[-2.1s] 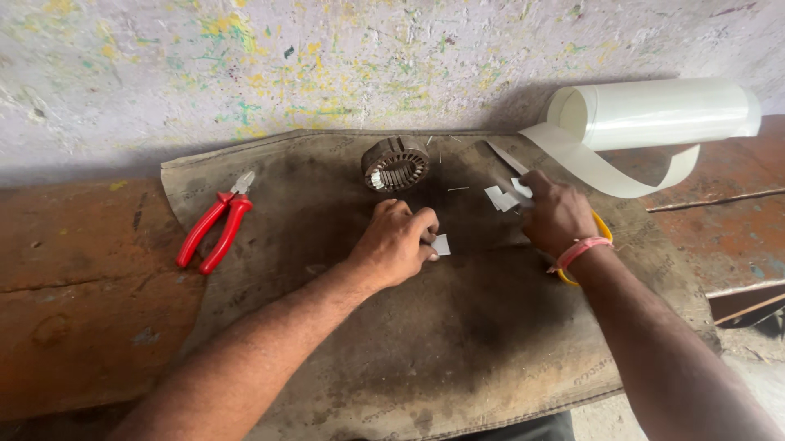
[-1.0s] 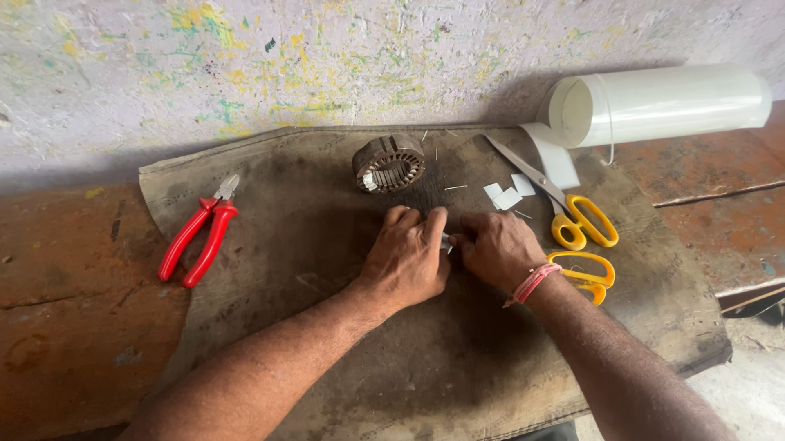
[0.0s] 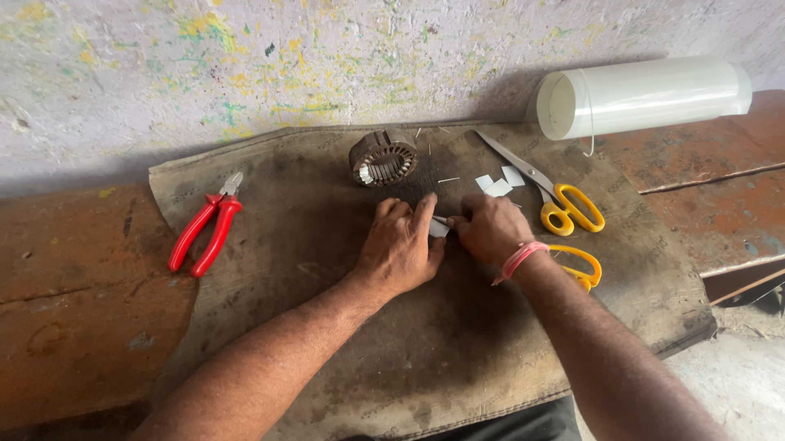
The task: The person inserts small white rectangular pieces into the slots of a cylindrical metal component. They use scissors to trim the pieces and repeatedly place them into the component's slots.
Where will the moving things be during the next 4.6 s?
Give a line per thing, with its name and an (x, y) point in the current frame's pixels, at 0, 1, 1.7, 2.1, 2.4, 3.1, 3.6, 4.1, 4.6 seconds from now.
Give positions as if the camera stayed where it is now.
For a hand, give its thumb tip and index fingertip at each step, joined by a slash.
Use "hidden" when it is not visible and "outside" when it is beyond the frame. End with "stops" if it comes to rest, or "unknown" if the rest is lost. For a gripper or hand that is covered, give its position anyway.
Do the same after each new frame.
yellow-handled scissors with long metal shanks: (541, 183) (541, 183) (541, 183) (541, 183) (541, 183) (541, 183) (541, 183) (537, 181) (496, 157)
yellow-handled scissors: (552, 260) (524, 241) (524, 239) (503, 236) stops
small white rectangular piece: (438, 228) (432, 220) (434, 217) (425, 187) (399, 146) (389, 173) (381, 175) (394, 187) (389, 170)
left hand: (438, 244)/(431, 196) (411, 232)/(442, 183) (419, 215)/(433, 186) (415, 197)/(421, 173) (391, 167)/(385, 137) (376, 171)/(376, 167) (386, 176)/(381, 180) (398, 184)/(400, 189) (392, 169)/(393, 176)
right hand: (452, 220)/(463, 218) (458, 245)/(440, 221) (455, 251)/(435, 226) (431, 175)/(435, 179) (409, 152)/(406, 135) (392, 188)/(387, 157) (387, 186)/(389, 157) (552, 213)/(559, 193) (501, 218)/(505, 161)

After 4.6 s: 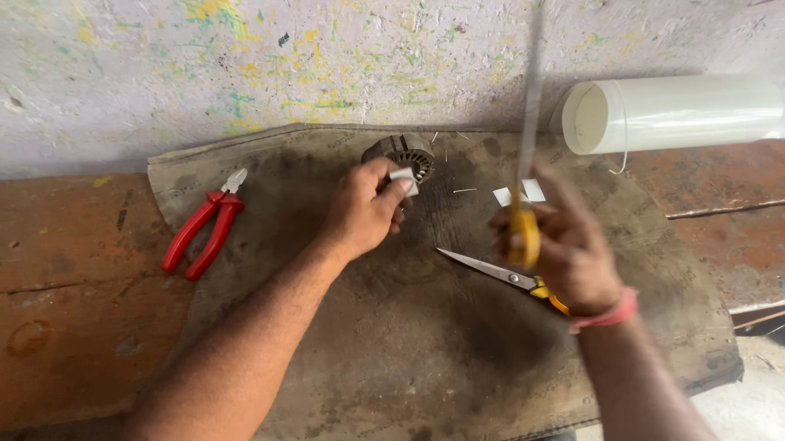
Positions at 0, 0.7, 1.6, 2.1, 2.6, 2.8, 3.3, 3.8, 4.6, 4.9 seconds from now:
yellow-handled scissors with long metal shanks: (525, 178) (431, 190) (426, 189) (428, 190) (502, 162) (533, 171) (534, 186) stops
small white rectangular piece: (404, 181) (404, 106) (399, 112) (401, 116) (414, 131) (419, 149) (435, 160) (417, 157) (427, 162) (430, 166)
left hand: (407, 181)/(408, 188) (410, 106)/(407, 121) (404, 113)/(406, 123) (405, 116)/(406, 129) (414, 131)/(397, 136) (423, 135)/(410, 139) (425, 156)/(421, 144) (403, 148)/(408, 144) (407, 156)/(407, 153) (417, 163)/(414, 159)
right hand: (524, 241)/(530, 178) (443, 262)/(425, 201) (439, 263)/(423, 204) (438, 262)/(425, 207) (477, 208)/(499, 169) (527, 206)/(550, 186) (475, 195)/(485, 166) (417, 168)/(416, 140) (436, 166)/(439, 145) (438, 174)/(439, 170)

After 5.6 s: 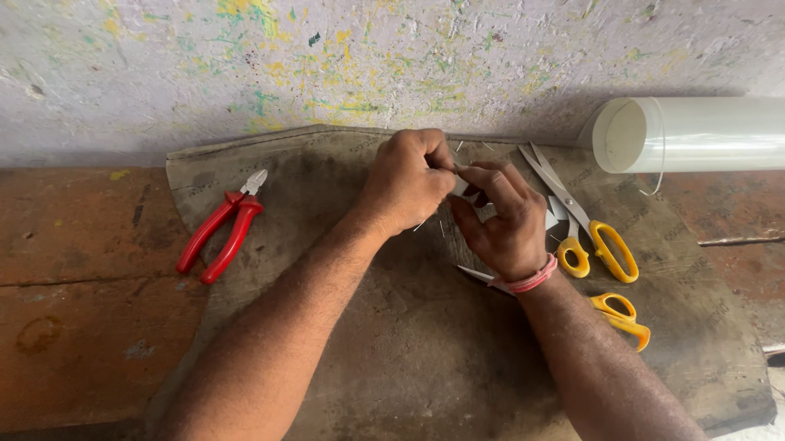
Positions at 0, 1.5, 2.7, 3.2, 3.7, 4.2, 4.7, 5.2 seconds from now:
cylindrical slotted metal stator: hidden (421, 181) (434, 166) (440, 167) (439, 167) (438, 183) stops
small white rectangular piece: (460, 185) (444, 203) stops
left hand: (445, 176)/(441, 174) (442, 150)/(425, 148) (460, 157)/(436, 162) (462, 158)/(436, 161) (463, 158)/(436, 160) (450, 159)/(420, 186) (453, 157)/(439, 171) (455, 159)/(442, 170)
right hand: (452, 200)/(465, 169) (442, 214)/(450, 202) (441, 205)/(439, 198) (435, 216)/(435, 202) (436, 213)/(441, 197) (450, 215)/(471, 202) (447, 205)/(468, 196) (447, 206)/(473, 155)

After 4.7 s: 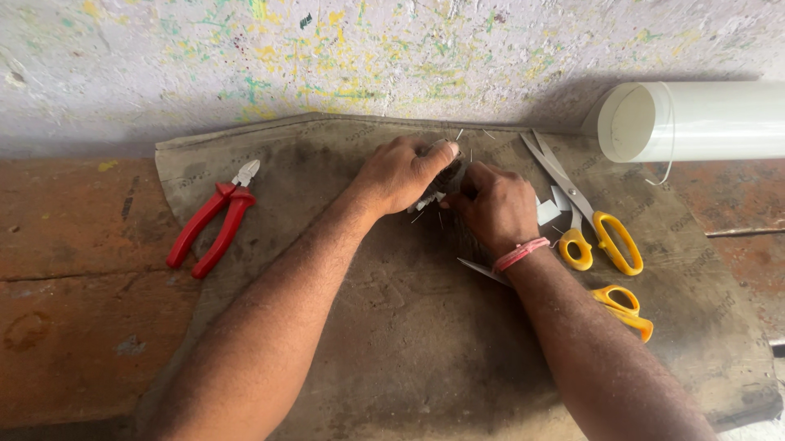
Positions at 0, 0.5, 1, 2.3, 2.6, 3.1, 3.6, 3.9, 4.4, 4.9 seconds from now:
cylindrical slotted metal stator: (439, 178) (446, 178) (453, 182) (465, 180) stops
left hand: (452, 149)/(438, 164) (454, 151)/(441, 163) (455, 151)/(440, 170) (457, 148)/(411, 184) (459, 145)/(413, 175) (458, 150)/(428, 151) (456, 152)/(416, 177) (458, 153)/(409, 166) (461, 147)/(427, 160) (463, 148)/(431, 154)
right hand: (445, 199)/(468, 189) (446, 200)/(473, 147) (444, 193)/(462, 154) (443, 201)/(465, 160) stops

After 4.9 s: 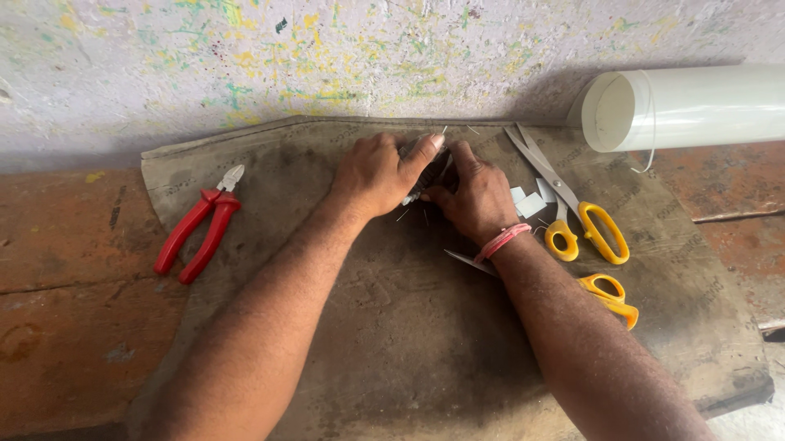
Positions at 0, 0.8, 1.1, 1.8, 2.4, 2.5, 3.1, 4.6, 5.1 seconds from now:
cylindrical slotted metal stator: (430, 169) (417, 166) (416, 166) (408, 174) stops
small white rectangular piece: (530, 205) (530, 205) (530, 205) (530, 205) (531, 203) (531, 202) (501, 197) (462, 265) (463, 267)
left hand: (440, 139)/(412, 147) (401, 182)/(382, 153) (410, 169)/(400, 145) (427, 156)/(405, 121) (410, 123)/(397, 110) (410, 124)/(397, 112) (474, 198)/(468, 189) (452, 241)/(451, 231) (452, 244)/(451, 232)
right hand: (427, 194)/(447, 153) (468, 163)/(485, 134) (467, 162)/(485, 137) (536, 164)/(546, 155) (524, 213)/(535, 188) (524, 213)/(535, 188) (514, 193)/(522, 189) (468, 255)/(466, 232) (466, 254)/(468, 243)

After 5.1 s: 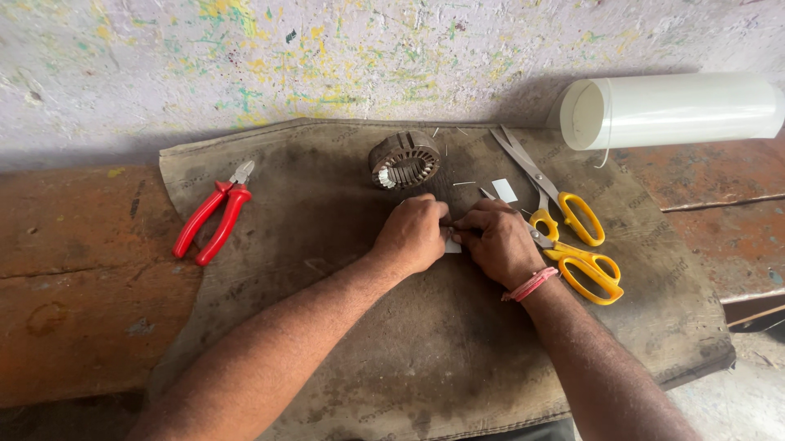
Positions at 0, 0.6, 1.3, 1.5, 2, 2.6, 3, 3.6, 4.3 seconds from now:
yellow-handled scissors: (548, 246) (548, 246) (548, 246) (548, 246) (564, 238) (562, 269) (560, 269) (560, 264) (560, 261)
left hand: (443, 230)/(442, 219) (437, 233)/(440, 231) (434, 233)/(441, 236) (434, 236)/(440, 236) (457, 247)/(441, 231) (447, 226)/(437, 223) (441, 228)/(431, 225) (440, 246)/(435, 242) (445, 252)/(443, 241)
right hand: (455, 237)/(457, 227) (465, 239)/(458, 234) (469, 247)/(458, 238) (499, 225)/(494, 208) (512, 230)/(512, 204) (481, 237)/(492, 237) (475, 241)/(495, 239) stops

